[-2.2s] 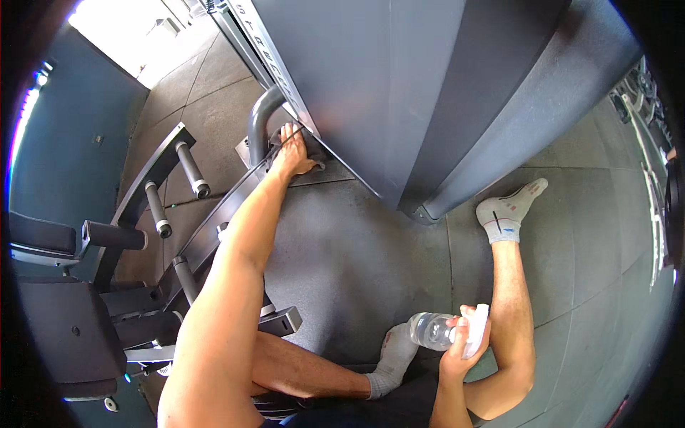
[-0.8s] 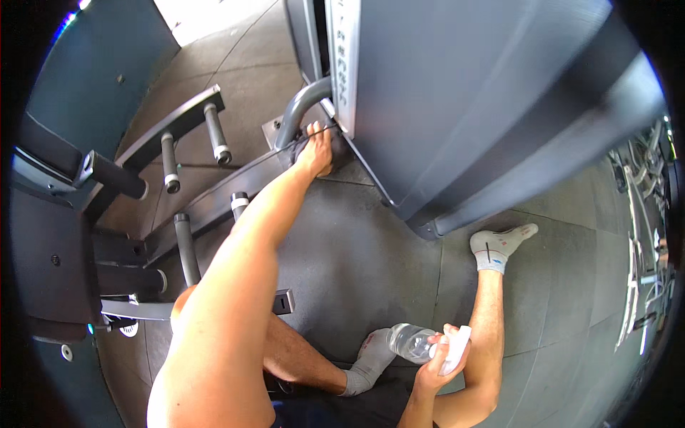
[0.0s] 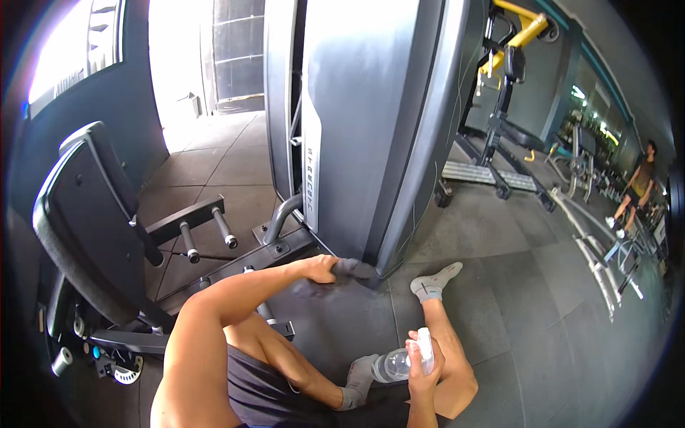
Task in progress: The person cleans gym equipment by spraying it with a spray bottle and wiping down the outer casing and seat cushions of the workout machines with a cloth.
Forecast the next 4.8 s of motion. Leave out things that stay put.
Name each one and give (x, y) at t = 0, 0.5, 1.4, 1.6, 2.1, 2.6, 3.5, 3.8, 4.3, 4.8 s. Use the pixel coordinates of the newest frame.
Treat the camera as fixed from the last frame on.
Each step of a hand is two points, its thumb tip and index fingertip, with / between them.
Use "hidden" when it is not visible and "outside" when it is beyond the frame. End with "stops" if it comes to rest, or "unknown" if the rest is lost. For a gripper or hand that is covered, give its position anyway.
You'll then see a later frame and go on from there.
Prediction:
clear spray bottle with white trigger: (400, 363) (410, 390) (375, 215) (337, 195) (359, 59) hidden hidden hidden hidden hidden
dark gray cloth: (345, 273) (402, 320) (416, 154) (407, 165) (505, 223) (629, 342) (592, 39) hidden hidden hidden
left hand: (330, 284)/(344, 272) (393, 326)/(426, 300) (393, 201)/(386, 178) (348, 166)/(343, 163) (364, 51)/(364, 57) unknown
right hand: (415, 344)/(416, 335) (454, 357)/(444, 333) (392, 182)/(401, 140) (422, 142)/(414, 136) (504, 221)/(505, 204) (628, 332)/(618, 337) (603, 45)/(595, 41) unknown

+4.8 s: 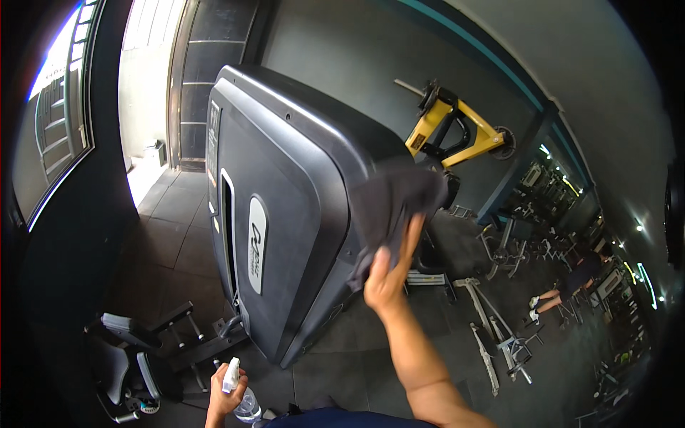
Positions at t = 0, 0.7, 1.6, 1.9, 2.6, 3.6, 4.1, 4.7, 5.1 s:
clear spray bottle with white trigger: (242, 397) (271, 390) (274, 389) (275, 401) outside (331, 341) (294, 408) (246, 419) (226, 414)
dark gray cloth: (393, 209) (402, 143) (314, 114) (356, 164) (375, 164) (358, 163) (324, 318) (337, 257) (367, 249)
left hand: (245, 380)/(242, 376) (274, 373)/(271, 370) (276, 367)/(273, 364) (273, 380)/(269, 377) (264, 418)/(261, 417) (332, 314)/(327, 314) (287, 385)/(283, 384) (235, 396)/(232, 394) (219, 391)/(217, 390)
right hand: (376, 242)/(399, 207) (404, 147)/(406, 148) (291, 124)/(304, 99) (310, 192)/(314, 160) (347, 187)/(373, 148) (373, 133)/(364, 123) (305, 321)/(314, 302) (299, 291)/(319, 274) (331, 263)/(361, 241)

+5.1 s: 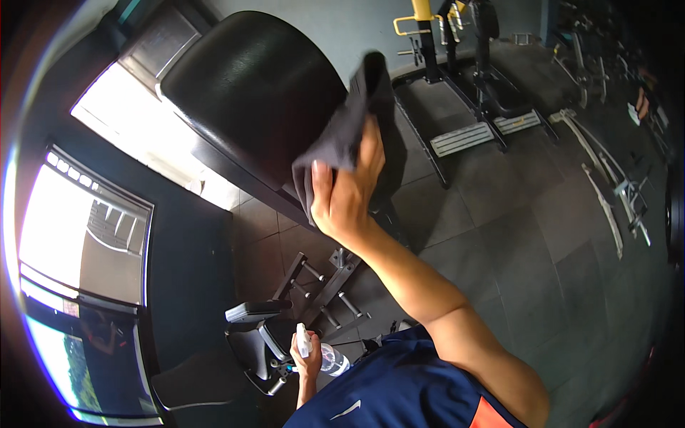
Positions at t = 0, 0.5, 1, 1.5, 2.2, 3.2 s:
dark gray cloth: (345, 139) (326, 127) (334, 139) (368, 233) (329, 152) (252, 126)
left hand: (314, 336)/(313, 336) (309, 340)/(308, 340) (317, 343)/(315, 342) (316, 346)/(314, 346) (330, 341)/(328, 339) (329, 335)/(328, 335)
right hand: (306, 181)/(331, 135) (309, 168)/(356, 114) (302, 169)/(338, 129) (343, 250)/(363, 220) (308, 203)/(294, 164) (245, 167)/(227, 138)

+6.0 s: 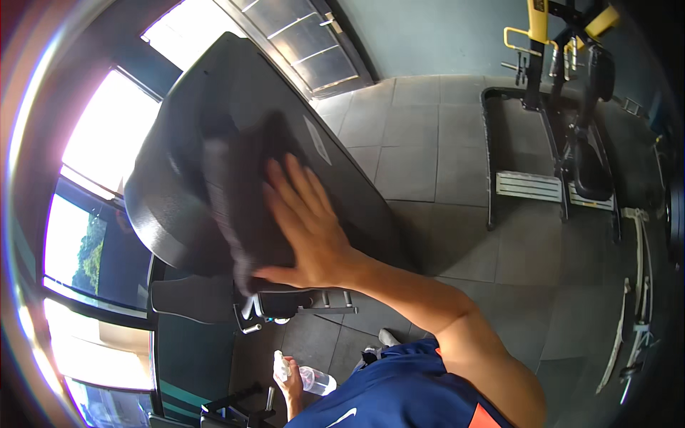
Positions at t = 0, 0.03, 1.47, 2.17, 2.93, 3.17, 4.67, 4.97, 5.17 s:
clear spray bottle with white trigger: (308, 379) (309, 378) (345, 313) (280, 332) (295, 342) (295, 345) (375, 313) (372, 305) (367, 304)
dark gray cloth: (257, 198) (279, 202) (314, 194) (364, 244) (397, 275) (325, 214) (382, 256) (364, 239) (366, 226)
left hand: (290, 360)/(290, 358) (292, 360)/(291, 358) (354, 307)/(350, 304) (289, 321)/(290, 318) (296, 327)/(297, 322) (301, 332)/(300, 328) (382, 311)/(380, 304) (378, 296)/(373, 293) (373, 295)/(366, 294)
right hand: (256, 266)/(267, 185) (278, 267)/(294, 195) (276, 150)/(312, 98) (358, 244)/(393, 232) (394, 263)/(406, 256) (301, 248)/(346, 220) (317, 280)/(313, 261) (328, 262)/(333, 247) (311, 257)/(314, 236)

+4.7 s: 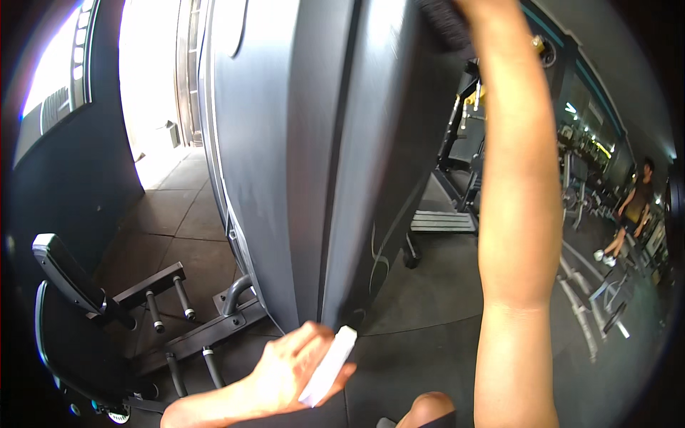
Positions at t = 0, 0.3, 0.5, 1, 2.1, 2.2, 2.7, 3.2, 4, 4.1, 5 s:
clear spray bottle with white trigger: (326, 374) (353, 310) (363, 276) (309, 391) (303, 414) (296, 417) (307, 408) (297, 399) (306, 407) (309, 410) (304, 407)
dark gray cloth: (444, 24) (390, 13) outside (394, 117) (409, 93) (396, 189) outside (452, 134) (351, 194) outside (355, 234)
left hand: (344, 365)/(339, 343) (374, 260)/(362, 247) (416, 171)/(371, 197) (333, 363)/(314, 361) (312, 409)/(304, 404) (311, 413)/(301, 408) (314, 412)/(305, 405) (304, 413)/(296, 403) (314, 413)/(305, 406) (317, 412)/(308, 405) (312, 408)/(305, 398)

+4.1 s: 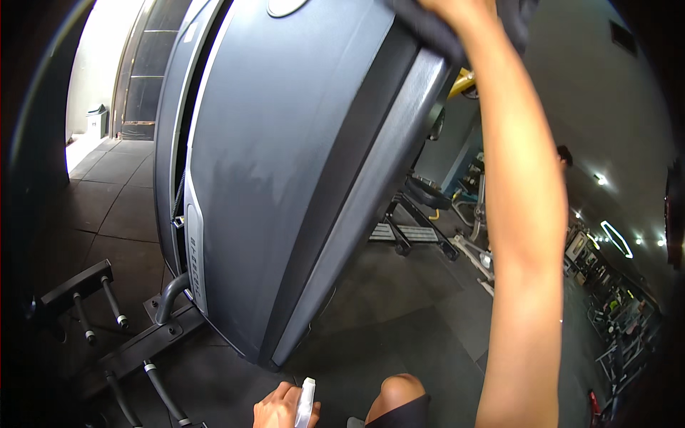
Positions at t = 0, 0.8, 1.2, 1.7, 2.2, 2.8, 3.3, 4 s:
clear spray bottle with white trigger: (305, 407) (295, 406) (301, 407) (294, 397) (322, 337) (281, 399) (262, 409) (268, 406)
dark gray cloth: (449, 24) (355, 201) (315, 273) (350, 153) (337, 183) (328, 238) (305, 264) (317, 215)
left hand: (315, 407)/(302, 402) (305, 405)/(293, 396) (309, 407)/(297, 398) (309, 385)/(300, 376) (325, 311)/(316, 319) (272, 375)/(268, 372) (248, 380)/(241, 380) (251, 376)/(244, 376)

